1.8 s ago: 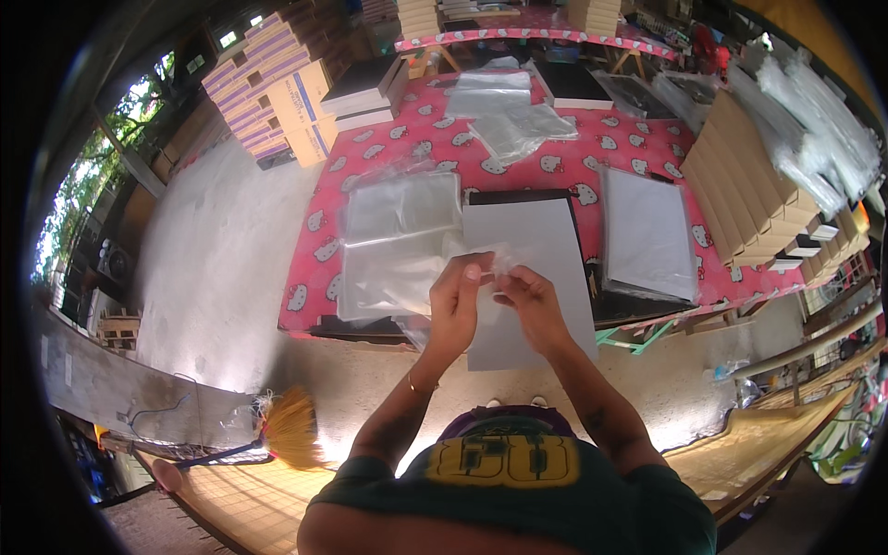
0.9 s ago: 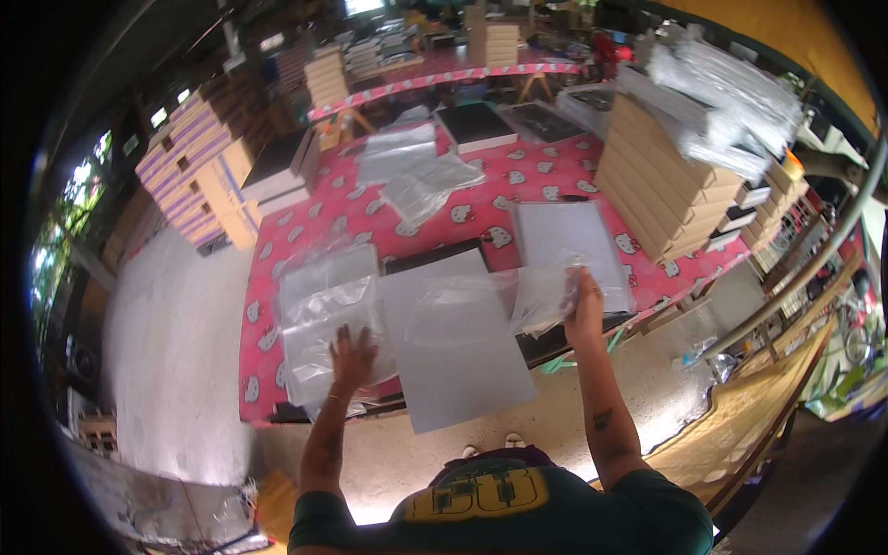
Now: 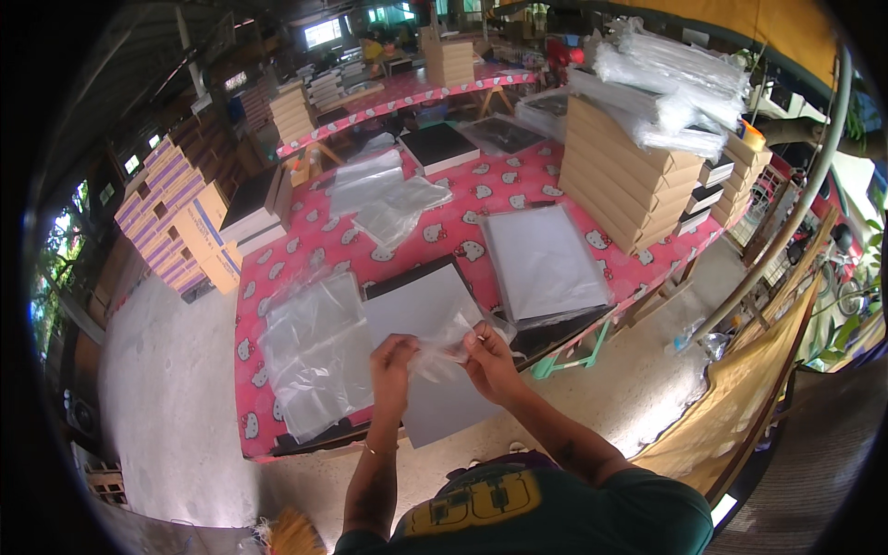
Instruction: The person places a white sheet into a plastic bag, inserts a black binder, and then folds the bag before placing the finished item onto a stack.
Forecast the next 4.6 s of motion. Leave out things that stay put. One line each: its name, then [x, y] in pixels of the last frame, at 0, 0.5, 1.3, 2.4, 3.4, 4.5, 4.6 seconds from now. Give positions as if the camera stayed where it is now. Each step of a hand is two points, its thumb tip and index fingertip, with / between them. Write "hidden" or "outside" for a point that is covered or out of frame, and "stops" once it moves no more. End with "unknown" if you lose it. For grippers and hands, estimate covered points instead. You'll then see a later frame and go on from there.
clear plastic bag: [447, 347] [423, 349] [437, 314] [442, 411] [381, 259] [536, 262] [536, 264]
white and black sheet: [436, 350] [436, 350] [436, 350] [436, 350] [402, 274] [536, 263] [537, 265]
left hand: [405, 339]/[412, 343] [335, 361]/[333, 354] [374, 360]/[364, 334] [370, 414]/[383, 425] [305, 305]/[305, 284] [447, 331]/[444, 324] [427, 337]/[424, 329]
right hand: [470, 339]/[469, 341] [492, 335]/[486, 315] [528, 327]/[543, 320] [546, 393]/[531, 394] [501, 216]/[486, 209] [599, 275]/[595, 273] [600, 274]/[595, 272]

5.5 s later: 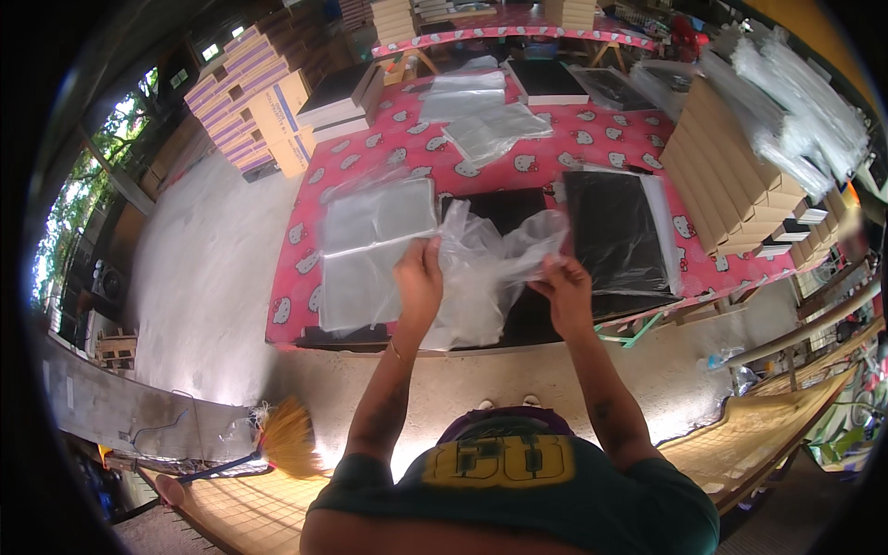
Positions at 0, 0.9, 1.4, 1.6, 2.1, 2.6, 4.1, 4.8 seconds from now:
clear plastic bag: [483, 266] [581, 247] [519, 271] [521, 280] [520, 290] [478, 314] [510, 372] [506, 358]
black sheet: [513, 271] [513, 271] [513, 271] [513, 271] [513, 271] [513, 271] [513, 271] [498, 303]
left hand: [439, 240]/[435, 251] [512, 251]/[509, 249] [449, 251]/[445, 251] [447, 283]/[453, 280] [452, 285]/[440, 279] [408, 256]/[441, 273] [441, 360]/[443, 351] [383, 333]/[393, 311]
right hand: [547, 263]/[545, 266] [548, 256]/[546, 257] [586, 266]/[577, 255] [573, 273]/[568, 241] [582, 296]/[596, 294] [563, 322]/[544, 318] [575, 361]/[576, 333] [644, 336]/[621, 290]

